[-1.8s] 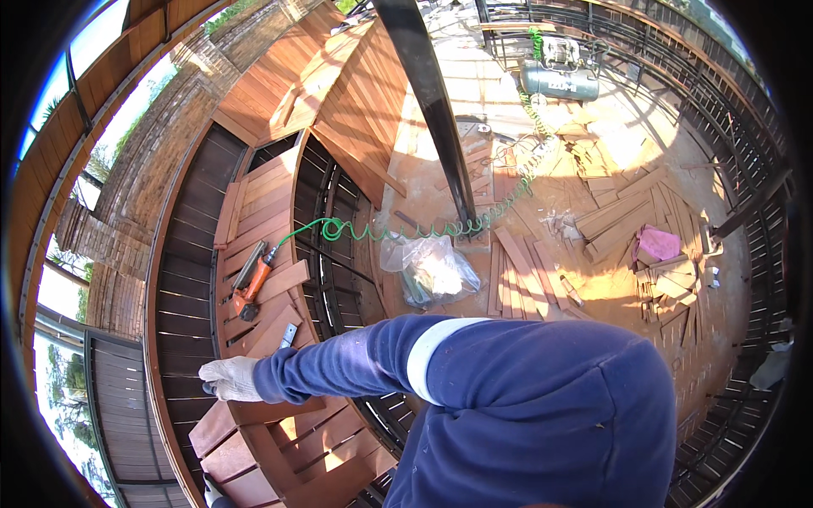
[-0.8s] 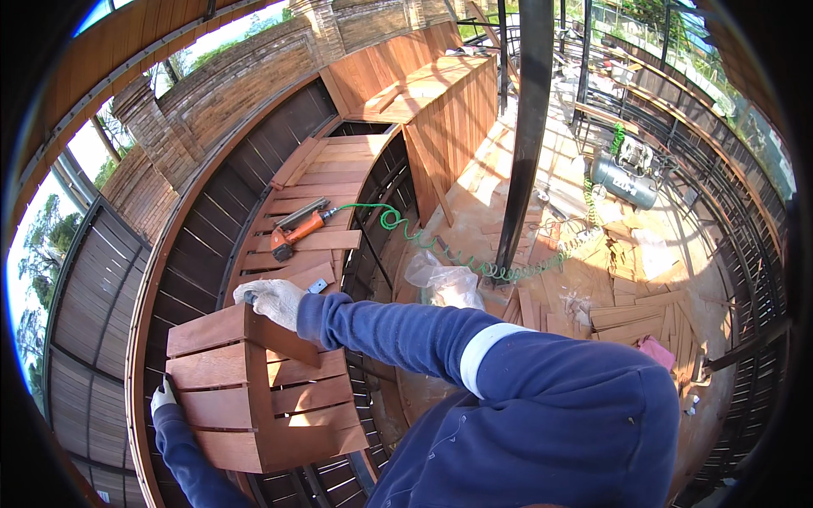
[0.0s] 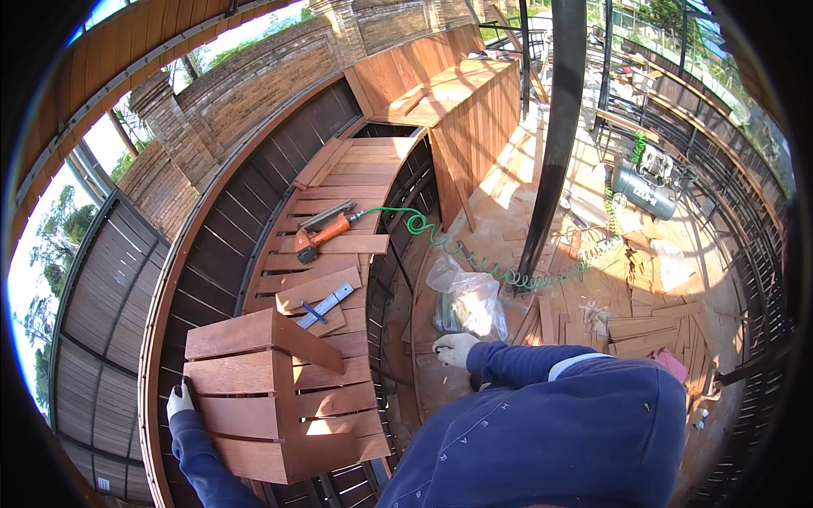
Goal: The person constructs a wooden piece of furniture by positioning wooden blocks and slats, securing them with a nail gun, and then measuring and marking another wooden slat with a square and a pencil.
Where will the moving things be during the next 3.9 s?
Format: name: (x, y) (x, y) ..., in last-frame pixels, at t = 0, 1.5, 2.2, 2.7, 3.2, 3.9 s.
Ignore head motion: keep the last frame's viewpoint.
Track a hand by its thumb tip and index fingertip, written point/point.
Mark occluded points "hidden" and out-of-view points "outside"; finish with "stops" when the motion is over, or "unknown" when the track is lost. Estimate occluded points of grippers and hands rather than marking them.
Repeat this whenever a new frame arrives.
slatted wooden stool: (252, 391) hidden (267, 384) stops
left hand: (183, 380)/(174, 386) (374, 293)/(347, 273) (299, 307)/(275, 298) (218, 352)/(202, 355) (218, 361)/(205, 366) (221, 363)/(210, 367)
right hand: (440, 352)/(435, 350) (587, 441)/(585, 444) (581, 440)/(580, 440) (582, 436)/(582, 435) stops

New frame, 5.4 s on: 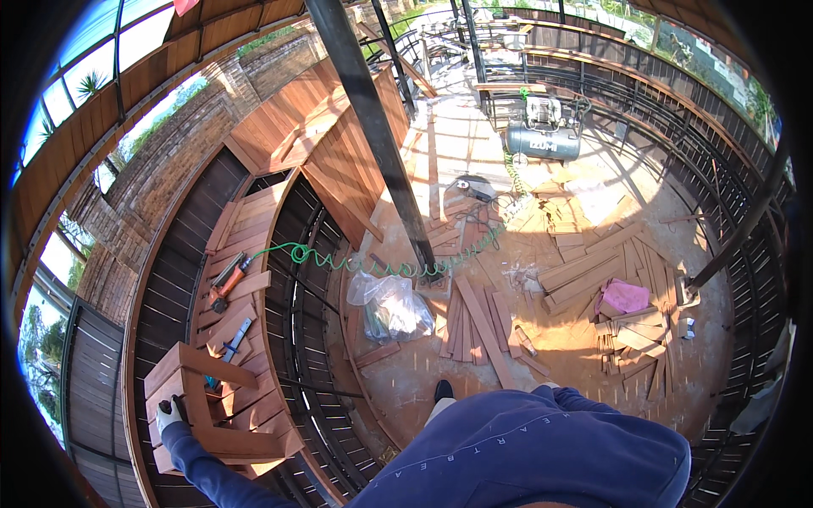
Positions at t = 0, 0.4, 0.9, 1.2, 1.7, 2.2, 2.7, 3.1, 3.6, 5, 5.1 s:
right hand: (531, 391)/(533, 391) (530, 391)/(533, 391) (529, 391)/(531, 392) (529, 390)/(532, 391) (528, 390)/(531, 391) (529, 391)/(532, 392) (531, 389)/(534, 389) (521, 372)/(525, 373) (492, 360)/(497, 359) (332, 349)/(325, 351) (298, 354)/(288, 355)

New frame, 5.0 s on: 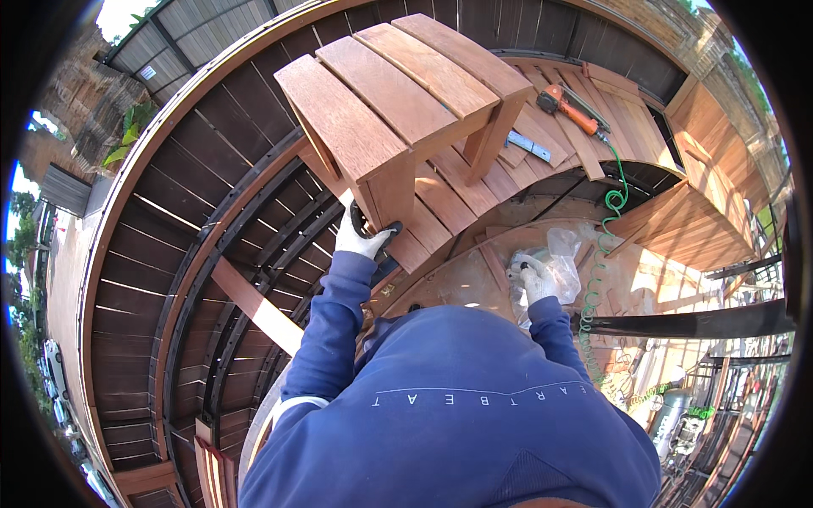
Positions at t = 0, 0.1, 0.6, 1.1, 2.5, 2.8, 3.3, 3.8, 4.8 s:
slatted wooden stool: (400, 114) (395, 109) (386, 116) (375, 99) (369, 70) (383, 93) (396, 127) (410, 105) (410, 105)
orange pneumatic nail gun: (572, 110) (572, 110) (572, 110) (572, 110) (572, 110) (572, 110) (572, 110) (558, 107) (599, 38)
left hand: (401, 229)/(364, 194) (398, 229)/(359, 198) (390, 236)/(356, 222) (383, 223)/(350, 212) (364, 166)/(329, 162) (394, 214)/(352, 199) (378, 246)/(364, 239) (325, 160)/(296, 116) (372, 92)/(322, 87)
right hand: (526, 270)/(521, 258) (521, 235)/(517, 219) (481, 183)/(477, 156) (477, 165)/(467, 140) (458, 111)/(450, 89) (481, 141)/(472, 122) (493, 166)/(480, 132) (567, 123)/(565, 100) (612, 54)/(582, 37)

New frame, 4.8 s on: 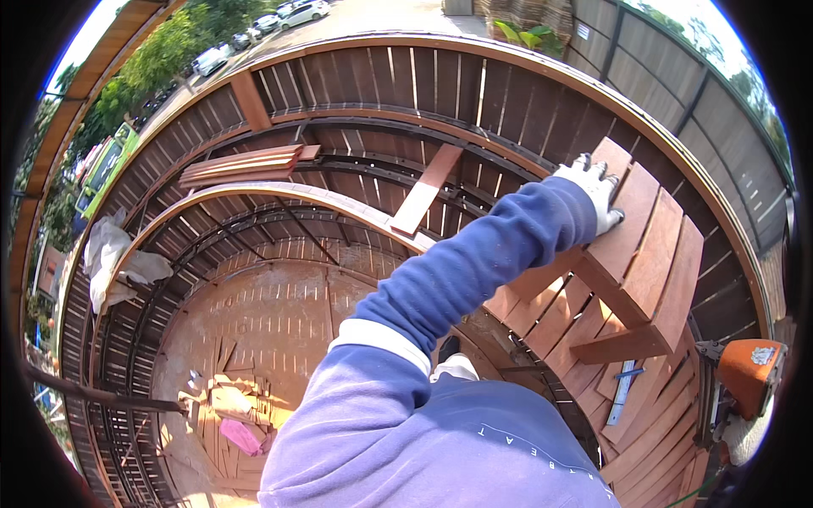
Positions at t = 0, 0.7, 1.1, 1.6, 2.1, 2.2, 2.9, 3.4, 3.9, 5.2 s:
orange pneumatic nail gun: (739, 381) (705, 249) (701, 267) (691, 263) (691, 262) (691, 261) (667, 229) (657, 222) (657, 223) (721, 311)
left hand: (600, 201)/(587, 163) (592, 197)/(569, 151) (586, 189)/(557, 147) (586, 191)/(559, 149) (584, 191)/(558, 148) (584, 191)/(558, 148) (573, 176)/(562, 152) (570, 174)/(563, 155) (570, 174)/(562, 154) (584, 191)/(563, 147)
right hand: (730, 403)/(735, 366) (725, 289)/(710, 231) (723, 329)/(715, 278) (708, 318)/(701, 271) (709, 315)/(699, 268) (709, 314)/(701, 270) (688, 278)/(678, 232) (679, 268)/(670, 225) (678, 269)/(675, 226) (725, 370)/(722, 321)

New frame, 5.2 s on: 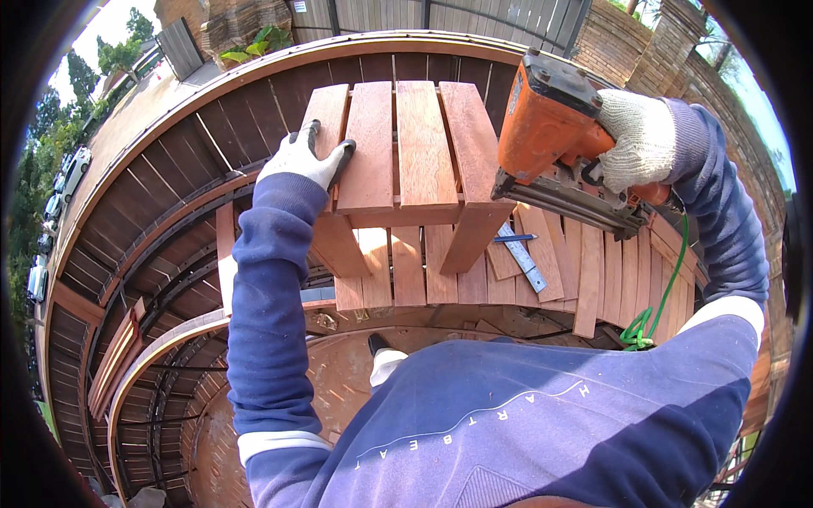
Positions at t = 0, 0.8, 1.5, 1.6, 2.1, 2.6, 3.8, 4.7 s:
orange pneumatic nail gun: (559, 137) (560, 139) (561, 93) (549, 77) (464, 47) (456, 49) (646, 169) (614, 271)
left hand: (347, 145)/(310, 122) (346, 144)/(309, 123) (344, 146)/(306, 125) (349, 144)/(309, 123) (356, 149)/(311, 126) (354, 152)/(309, 128) (411, 75)/(401, 86) (411, 82)/(407, 86)
right hand: (610, 184)/(569, 144) (612, 190)/(570, 149) (594, 132)/(570, 93) (575, 109)/(555, 79) (477, 55)/(466, 44) (471, 52)/(461, 41) (643, 194)/(640, 169) (612, 289)/(620, 269)

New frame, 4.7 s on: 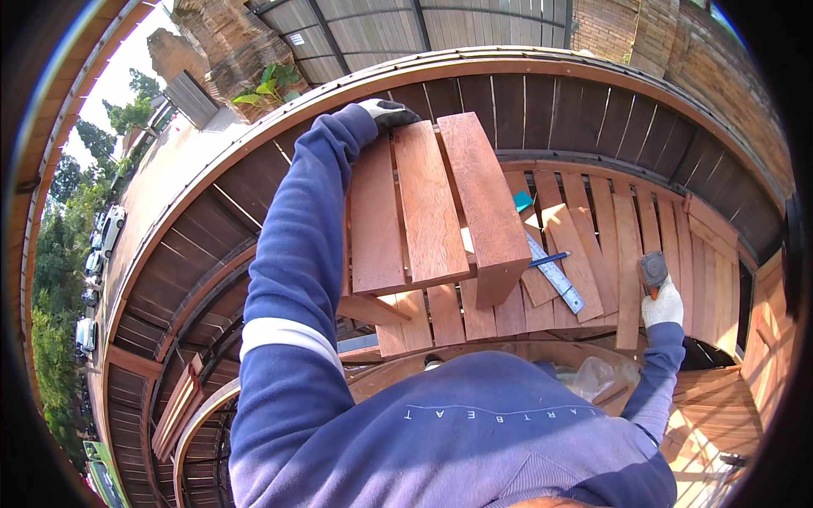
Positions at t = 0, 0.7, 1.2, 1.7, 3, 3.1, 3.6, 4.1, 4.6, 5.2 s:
slatted wooden stool: (426, 213) (426, 215) (416, 214) (418, 215) (418, 215) (418, 215) (418, 215) (415, 216) (422, 192) (431, 177)
orange pneumatic nail gun: (656, 277) (637, 277) (635, 274) (639, 284) stops
metal try square with teal handle: (544, 260) (544, 260) (544, 260) (544, 260) (544, 260) (544, 260) (544, 260) (508, 309) (546, 237) (583, 227)
blue pencil: (549, 259) (549, 259) (549, 259) (549, 259) (546, 263) (543, 281) (508, 313) (429, 270) (413, 207) (394, 122)
left hand: (415, 120)/(414, 123) (409, 108)/(409, 99) (353, 219)/(342, 179) (440, 299)/(424, 235) (475, 332)/(479, 299) (500, 338)/(501, 308) (511, 324)/(516, 318) (426, 300)/(424, 233) (407, 230)/(402, 178) (401, 144)/(387, 114)
right hand: (654, 297)/(662, 274) (631, 284)/(652, 252) (635, 273)/(648, 251) (516, 303)/(520, 265) (555, 279)/(559, 249) (553, 292)/(557, 258) (535, 326)/(529, 294) (509, 317)/(514, 287) (544, 290)/(560, 251) (563, 290)/(576, 262)

